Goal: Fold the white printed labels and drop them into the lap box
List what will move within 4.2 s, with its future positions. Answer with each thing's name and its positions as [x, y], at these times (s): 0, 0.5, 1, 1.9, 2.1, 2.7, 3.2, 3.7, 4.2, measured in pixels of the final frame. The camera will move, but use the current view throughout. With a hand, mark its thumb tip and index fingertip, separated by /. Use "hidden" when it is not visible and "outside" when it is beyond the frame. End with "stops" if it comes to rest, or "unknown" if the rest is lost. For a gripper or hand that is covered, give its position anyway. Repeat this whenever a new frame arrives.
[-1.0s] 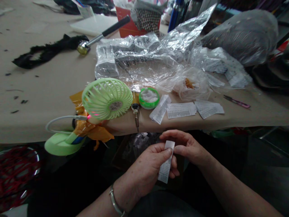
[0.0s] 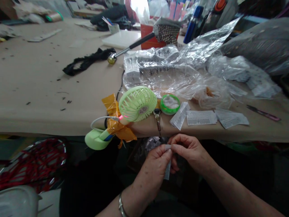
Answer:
white printed label stack: [168, 163] [160, 149] [160, 148] [160, 151] hidden hidden hidden hidden hidden
white printed label stack: hidden hidden hidden hidden hidden hidden [183, 133] [183, 150] [191, 150]
left hand: [175, 149]/[178, 160] [161, 144]/[164, 144] [158, 140]/[163, 142] [158, 145]/[162, 148] [156, 147]/[159, 143] [161, 152]/[163, 150] [179, 136]/[185, 140] [187, 138]/[189, 141] [197, 139]/[199, 140]
right hand: [171, 146]/[172, 149] [164, 141]/[164, 144] [163, 137]/[162, 140] [169, 146]/[166, 145] [182, 128]/[177, 125] [184, 130]/[183, 125] [190, 143]/[185, 144] [200, 131]/[197, 122] [204, 143]/[200, 143]

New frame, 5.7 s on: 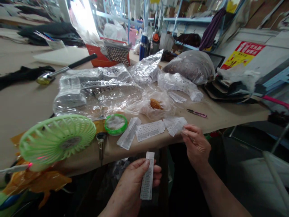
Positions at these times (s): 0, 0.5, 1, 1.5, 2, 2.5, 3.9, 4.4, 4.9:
white printed label stack: [148, 175] [142, 178] [141, 180] [144, 194] [144, 200] [137, 192] [100, 186] [102, 184] [101, 183]
left hand: [153, 159]/[154, 162] [148, 163]/[149, 164] [147, 164]/[151, 165] [151, 175]/[155, 182] [155, 183]/[157, 199] [147, 176]/[151, 182] [101, 177]/[107, 176] stops
right hand: [183, 137]/[181, 134] [148, 184]/[144, 188] [151, 183]/[147, 177] [146, 170]/[149, 171] [151, 194]/[146, 184] [145, 180]/[139, 164] [107, 172]/[107, 175] [108, 168]/[107, 171] [108, 171]/[106, 172]

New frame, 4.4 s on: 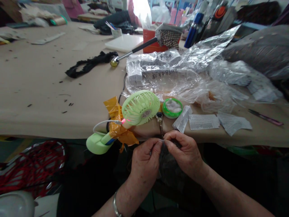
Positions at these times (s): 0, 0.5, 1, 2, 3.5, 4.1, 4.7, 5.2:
white printed label stack: hidden hidden hidden [189, 152] [201, 161] [199, 160] [197, 164] [205, 175]
left hand: [160, 144]/[165, 147] [160, 145]/[165, 147] [162, 153]/[163, 149] [194, 143]/[194, 145] [209, 151]/[206, 154] [208, 154]/[209, 153] [203, 154]/[207, 159] [213, 166]/[216, 176]
right hand: [167, 142]/[165, 144] [167, 144]/[165, 144] [185, 135]/[182, 128] [201, 138]/[198, 128] [238, 136]/[233, 131] [204, 169]/[197, 168] [211, 162]/[207, 150] [214, 171]/[198, 160]

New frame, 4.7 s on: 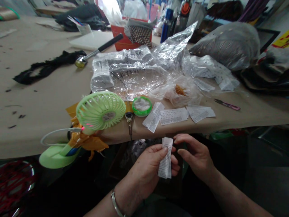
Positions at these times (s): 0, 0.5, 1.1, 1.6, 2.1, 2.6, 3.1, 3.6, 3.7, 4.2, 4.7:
white printed label stack: [165, 159] [170, 168] [160, 165] [148, 166] [133, 157] [131, 155] [132, 154] [132, 160] hidden hidden hidden
white printed label stack: hidden hidden hidden hidden hidden hidden hidden hidden hidden [155, 140] [158, 153]
left hand: [170, 148]/[174, 152] [177, 158]/[180, 167] [169, 154]/[171, 160] [155, 154]/[158, 164] [135, 153]/[139, 153] [131, 146]/[136, 151] [129, 143]/[133, 151] [132, 152]/[137, 154] [132, 152]/[137, 148] [151, 141]/[157, 144] [160, 139]/[163, 142]
right hand: [177, 154]/[174, 144] [177, 163]/[166, 155] [166, 154]/[160, 141] [153, 148]/[155, 150] [135, 147]/[136, 150] [135, 143]/[135, 145] [135, 141]/[134, 143] [152, 143]/[148, 138] [155, 135]/[152, 129] [161, 150]/[155, 150] [172, 129]/[168, 124]

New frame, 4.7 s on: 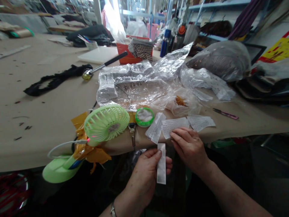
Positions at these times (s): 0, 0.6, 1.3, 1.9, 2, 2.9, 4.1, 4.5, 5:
white printed label stack: [161, 164] [168, 162] [173, 165] [174, 164] [170, 165] [169, 168] [169, 177] [172, 184] [164, 180]
left hand: [163, 150]/[166, 152] [173, 149]/[175, 152] [178, 153]/[176, 155] [182, 155]/[181, 155] [179, 156]/[178, 155] [173, 155]/[176, 157] [177, 166]/[179, 171] [179, 173]/[182, 182] [172, 167]/[175, 177]
right hand: [175, 139]/[170, 134] [173, 167]/[169, 171] [201, 136]/[198, 129] [183, 169]/[177, 168] [176, 173]/[170, 173] [176, 171]/[175, 163] [174, 165]/[169, 151] [182, 178]/[168, 169] [171, 168]/[164, 152]

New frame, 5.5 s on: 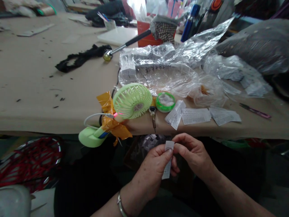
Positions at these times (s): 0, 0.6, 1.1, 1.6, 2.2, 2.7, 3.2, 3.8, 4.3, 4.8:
white printed label stack: [168, 160] [154, 147] [155, 145] [154, 145] hidden hidden hidden hidden hidden hidden
white printed label stack: hidden hidden hidden hidden hidden hidden [179, 127] [178, 147] [187, 146] [184, 149]
left hand: [175, 149]/[178, 157] [156, 145]/[161, 144] [153, 139]/[157, 141] [151, 135]/[156, 139] [151, 147]/[153, 143] [157, 153]/[159, 150] [173, 144]/[179, 146] [184, 137]/[185, 139] [192, 139]/[196, 140] [192, 140]/[192, 143]
right hand: [175, 145]/[173, 144] [159, 139]/[158, 142] [158, 136]/[157, 138] [158, 133]/[157, 135] [170, 129]/[165, 126] [181, 123]/[179, 118] [184, 138]/[179, 137] [195, 127]/[191, 121] [194, 147]/[191, 148] [211, 139]/[213, 128]

